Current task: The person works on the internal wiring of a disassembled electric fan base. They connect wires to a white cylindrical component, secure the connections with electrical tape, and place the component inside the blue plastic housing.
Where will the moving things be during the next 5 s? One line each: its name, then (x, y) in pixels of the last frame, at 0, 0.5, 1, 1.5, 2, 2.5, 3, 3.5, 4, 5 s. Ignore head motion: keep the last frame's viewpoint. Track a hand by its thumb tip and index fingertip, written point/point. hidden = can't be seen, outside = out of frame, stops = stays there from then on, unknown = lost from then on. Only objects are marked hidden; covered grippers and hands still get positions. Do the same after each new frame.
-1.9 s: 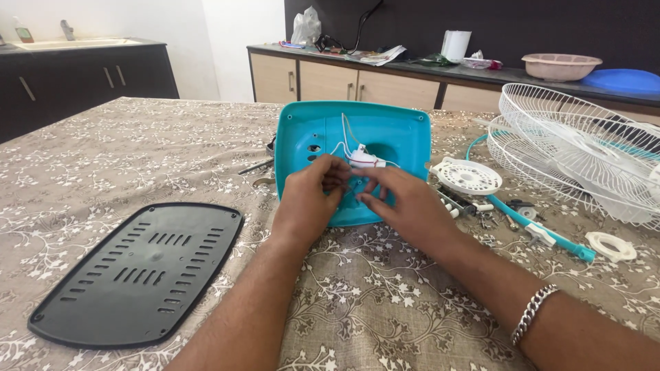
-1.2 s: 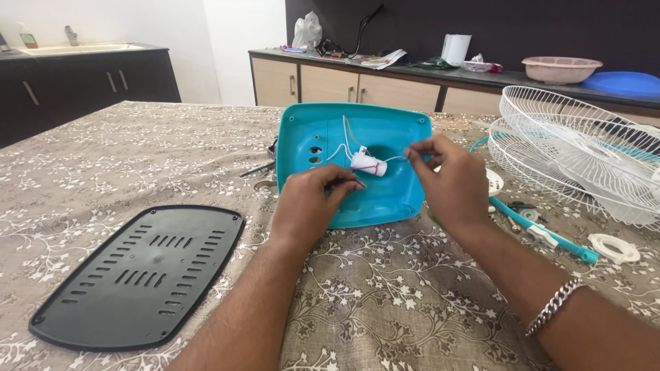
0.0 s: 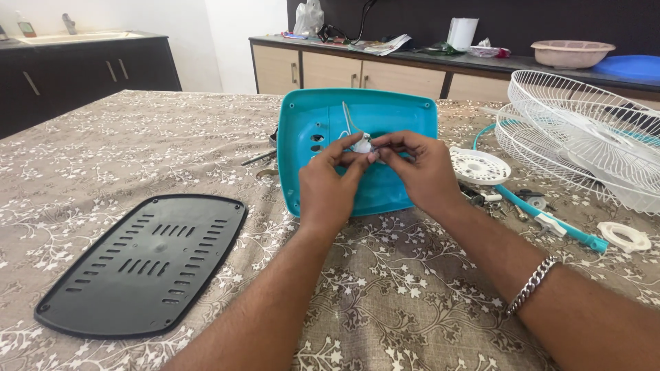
white cylindrical capacitor with wires: (364, 147) (371, 152) (371, 151) (370, 150) (370, 150) (371, 150) (372, 151) (378, 152) (370, 150) hidden
left hand: (370, 155)/(363, 139) (364, 153)/(366, 145) (368, 165)/(365, 147) (365, 164)/(365, 153) (367, 166)/(367, 156) (365, 158)/(357, 143) (358, 148)/(330, 133) (359, 164)/(344, 142) (371, 159)/(346, 132) (375, 148)/(358, 131)
right hand: (381, 152)/(375, 144) (384, 158)/(375, 147) (382, 157)/(376, 145) (383, 162)/(376, 154) (384, 162)/(376, 155) (383, 161)/(378, 151) (386, 149)/(395, 140) (416, 128)/(433, 126) (385, 147)/(380, 130) (383, 152)/(384, 129)

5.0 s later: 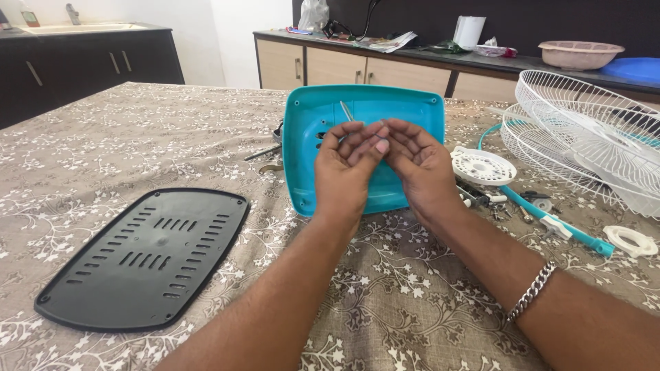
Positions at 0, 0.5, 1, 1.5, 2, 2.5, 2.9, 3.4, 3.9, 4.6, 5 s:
white cylindrical capacitor with wires: hidden hidden (377, 142) (384, 150) (385, 153) (380, 147) (373, 145) (385, 154) stops
left hand: (380, 145)/(362, 128) (380, 149)/(377, 139) (374, 154)/(378, 143) (368, 145)/(370, 140) (369, 142)/(379, 142) (384, 153)/(373, 146) (376, 152)/(375, 148) (381, 147)/(380, 145) (374, 150)/(372, 143) (369, 144)/(363, 141) (363, 145)/(342, 134)
right hand: (387, 149)/(388, 126) (391, 157)/(406, 137) (396, 147)/(399, 130) (399, 138)/(395, 131) (400, 134)/(393, 120) (393, 150)/(382, 142) (391, 155)/(384, 146) (395, 147)/(390, 140) (391, 151)/(390, 143) (388, 157)/(384, 147) (398, 136)/(399, 137)

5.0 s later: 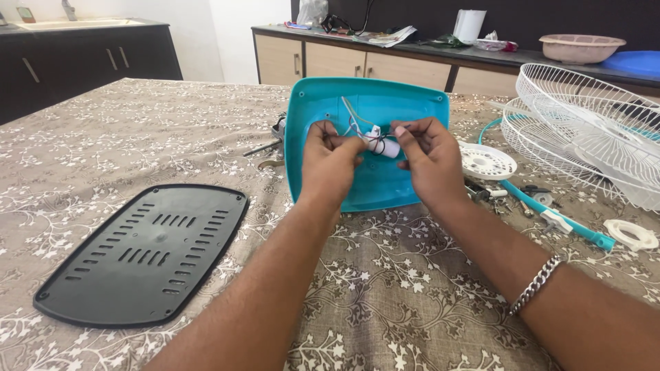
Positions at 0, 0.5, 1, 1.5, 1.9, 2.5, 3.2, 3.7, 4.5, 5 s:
teal plastic fan base: (366, 144) (366, 144) (366, 144) (366, 144) (366, 144) (366, 144) (387, 154) (386, 148) stops
white cylindrical capacitor with wires: (383, 146) (385, 147) (383, 145) (382, 146) (382, 146) (397, 146) stops
black switch block with white push buttons: (476, 189) (476, 189) (476, 189) (476, 189) (476, 189) (476, 189) (476, 189) (476, 189) (489, 179) (529, 126)
left hand: (364, 140)/(343, 129) (370, 145)/(340, 138) (361, 135)/(345, 131) (365, 136)/(349, 135) (365, 139)/(358, 139) (365, 118)/(341, 118) (318, 156)/(306, 141) (326, 127)/(296, 107) (450, 174)/(432, 152) (316, 109)/(271, 89)
right hand: (399, 130)/(401, 131) (408, 127)/(408, 128) (407, 128)/(406, 129) (401, 123)/(402, 124) (401, 121)/(403, 122) (434, 114)/(445, 103) (454, 185)/(458, 165) (519, 181)/(512, 181) (468, 191)/(481, 173) (517, 131)/(499, 134)

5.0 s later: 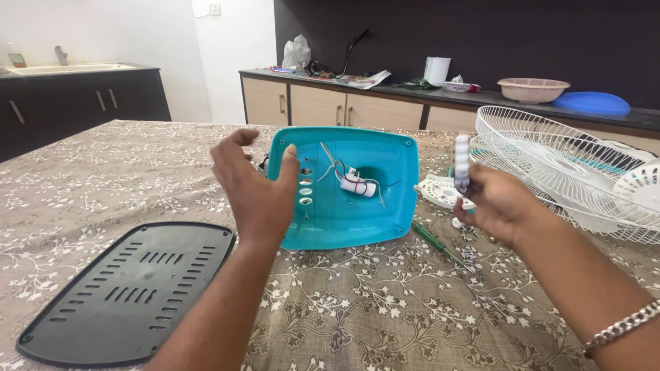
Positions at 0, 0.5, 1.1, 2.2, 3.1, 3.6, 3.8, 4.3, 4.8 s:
black switch block with white push buttons: (462, 170) (382, 151) (318, 193) (316, 189) stops
left hand: (294, 153)/(256, 138) (313, 183)/(276, 168) (293, 172)/(284, 158) (310, 187)/(294, 166) (314, 192)/(294, 166) stops
right hand: (470, 169)/(456, 171) (395, 149)/(373, 153) (318, 207)/(327, 182) (322, 194)/(331, 180) (323, 221)/(338, 203) (324, 199)/(337, 183) (325, 178)/(326, 162) (320, 168)/(313, 152) (319, 168)/(311, 152)

